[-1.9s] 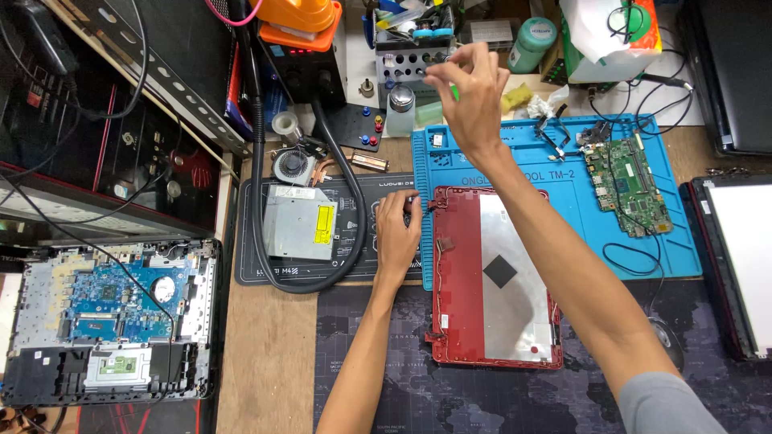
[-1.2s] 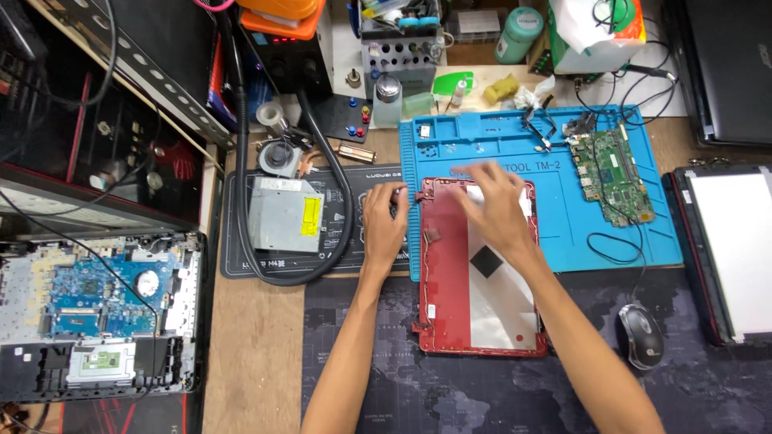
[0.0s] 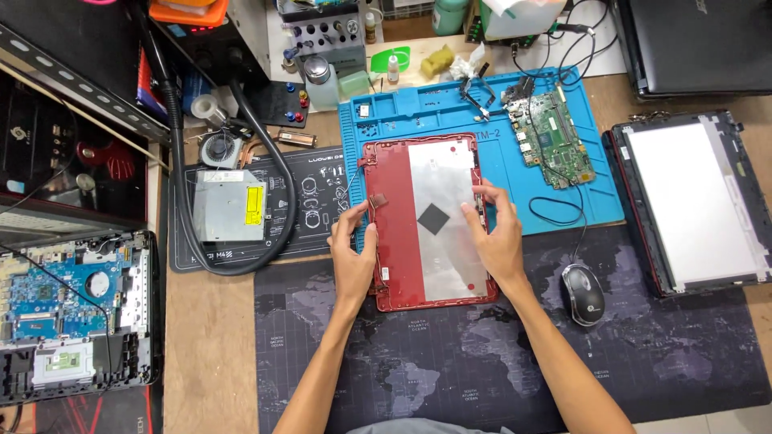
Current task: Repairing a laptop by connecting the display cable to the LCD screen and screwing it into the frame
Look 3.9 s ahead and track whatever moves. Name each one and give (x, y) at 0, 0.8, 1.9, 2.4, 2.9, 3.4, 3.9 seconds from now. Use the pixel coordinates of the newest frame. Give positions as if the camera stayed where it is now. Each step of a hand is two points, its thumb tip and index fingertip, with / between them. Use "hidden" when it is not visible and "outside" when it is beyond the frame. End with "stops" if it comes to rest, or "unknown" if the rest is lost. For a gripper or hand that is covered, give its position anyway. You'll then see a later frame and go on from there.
LCD screen panel: (695, 203) (695, 203) (686, 201) (706, 201) (728, 121) (506, 194) (468, 202)
left hand: (372, 228)/(367, 208) (439, 233)/(443, 210) (471, 238)/(472, 208) (470, 239)/(472, 209) (469, 236)/(471, 204) (444, 214)/(439, 190) (420, 213)/(418, 190)
right hand: (464, 208)/(474, 191) (457, 217)/(462, 198) (634, 203)/(648, 159) (667, 191)/(681, 143) outside (579, 133)/(561, 116) (556, 171)/(518, 158)

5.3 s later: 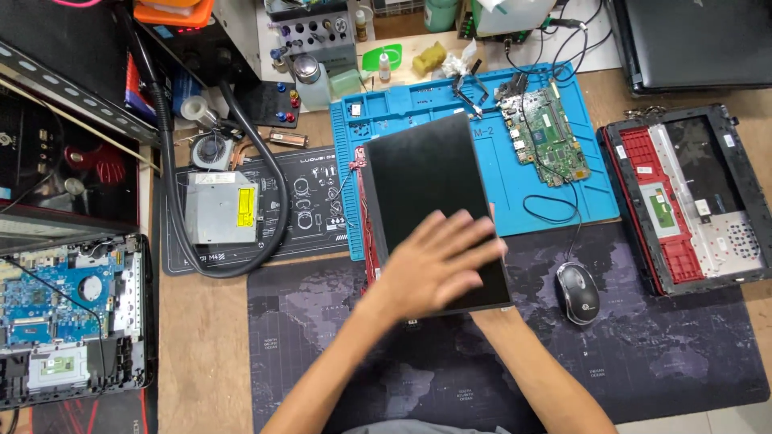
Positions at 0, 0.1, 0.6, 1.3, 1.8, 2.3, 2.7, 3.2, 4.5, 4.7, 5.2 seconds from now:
LCD screen panel: (434, 215) (432, 223) (379, 207) (283, 224) (292, 232) (299, 245) (307, 242) stops
left hand: (481, 282)/(504, 247) (452, 233)/(464, 193) (379, 217)/(394, 202) (274, 204)/(264, 213) (284, 213)/(278, 218) (290, 228)/(285, 231) (297, 225)/(292, 228) stops
right hand: (458, 245)/(440, 205) (451, 249)/(435, 207) (384, 245)/(364, 204) (378, 200)/(374, 187) (367, 214)/(372, 209) (366, 211)/(365, 203) stops

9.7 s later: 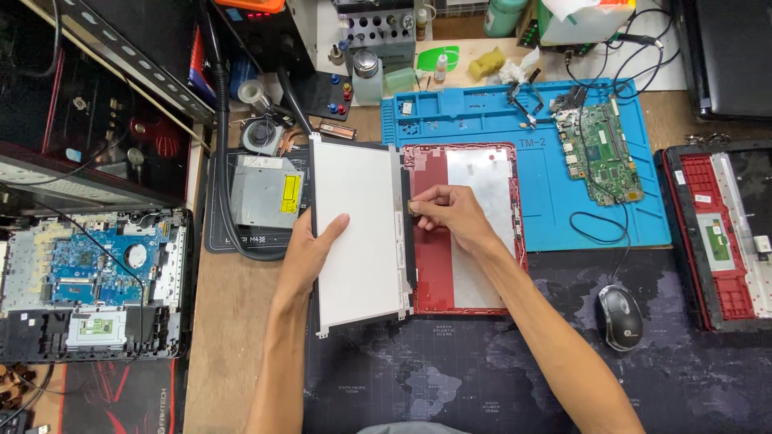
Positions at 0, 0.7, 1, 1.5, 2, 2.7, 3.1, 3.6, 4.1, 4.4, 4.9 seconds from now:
LCD screen panel: (363, 233) (363, 237) (361, 235) (365, 234) (377, 227) (474, 228) (466, 222) (468, 222) (468, 224) stops
left hand: (355, 212)/(345, 218) (355, 214)/(345, 218) (353, 214)/(343, 219) (356, 213)/(348, 218) (366, 218)/(372, 203) (430, 232)/(438, 211) (398, 222)/(407, 201) (396, 232)/(406, 218) (402, 232)/(410, 221) (399, 233)/(418, 212) (398, 233)/(418, 212)
right hand: (413, 209)/(413, 201) (410, 213)/(414, 200) (413, 211)/(412, 201) (414, 211)/(413, 201) (413, 209)/(414, 195) (527, 179)/(470, 171) (523, 175)/(476, 166) (523, 171)/(471, 163) (509, 187)/(512, 176) (473, 226)/(505, 187) (436, 245)/(462, 200)

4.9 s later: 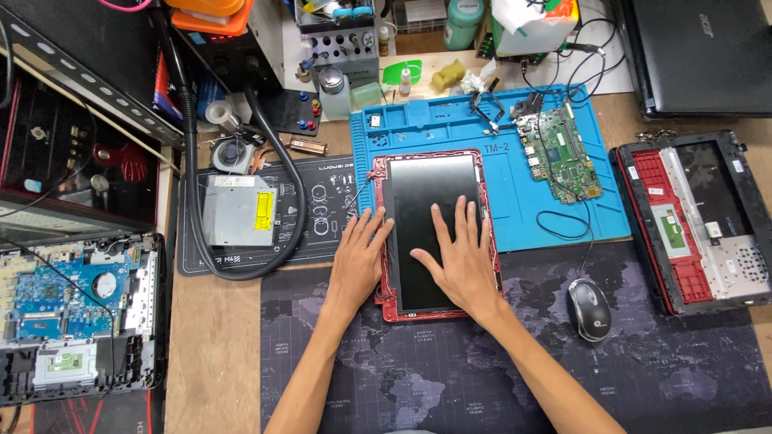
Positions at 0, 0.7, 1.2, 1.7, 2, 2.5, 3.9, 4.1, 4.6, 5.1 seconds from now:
red laptop lid: (437, 235) (434, 235) (438, 233) (435, 252) (423, 237) (401, 221) stops
LCD screen panel: (439, 234) (437, 234) (441, 233) (435, 248) (424, 235) (401, 218) stops
left hand: (374, 243)/(393, 220) (390, 268)/(384, 239) (382, 244)/(371, 221) (406, 272)/(408, 265) (399, 273)/(397, 270) (386, 257)/(384, 269) (420, 288)/(407, 245) (431, 250)/(419, 215) (435, 232)/(426, 194) (417, 214)/(408, 179)
right hand: (412, 252)/(434, 207) (451, 242)/(480, 206) (489, 209)/(501, 193) (447, 203)/(449, 180) (433, 203)/(430, 176) (442, 281)/(455, 253) (442, 268)/(442, 263) (440, 265)/(442, 259) (454, 249)/(463, 226) (458, 246)/(459, 233)

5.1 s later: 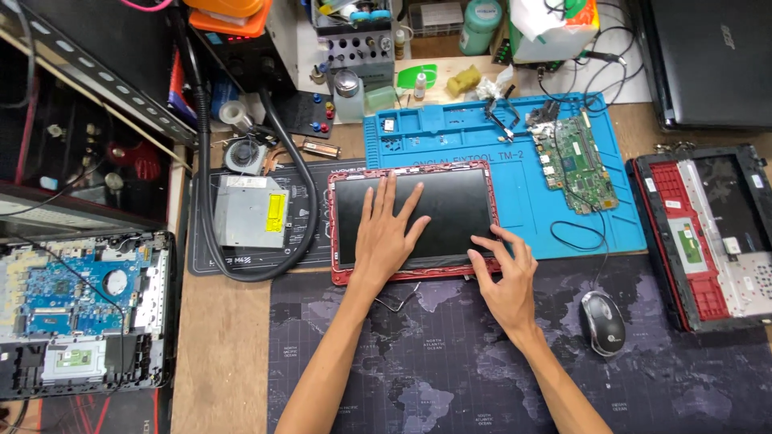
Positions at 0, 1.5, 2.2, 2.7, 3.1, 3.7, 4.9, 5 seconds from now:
small clear dropper bottle: (420, 87) (429, 91) (508, 163) (510, 162) (448, 103) (420, 87) stops
dark precision screwdriver: hidden hidden hidden hidden hidden hidden (518, 125) (531, 147)
left hand: (431, 219)/(422, 184) (426, 218)/(418, 182) (429, 219)/(422, 185) (406, 215)/(409, 193) (362, 199)/(359, 181) stops
right hand: (471, 253)/(472, 240) (436, 74)/(433, 75) (515, 148)/(511, 143) (502, 156)/(508, 144) (450, 94)/(451, 86) (425, 61)/(421, 50) (527, 123)/(534, 116) (538, 144)/(559, 141)

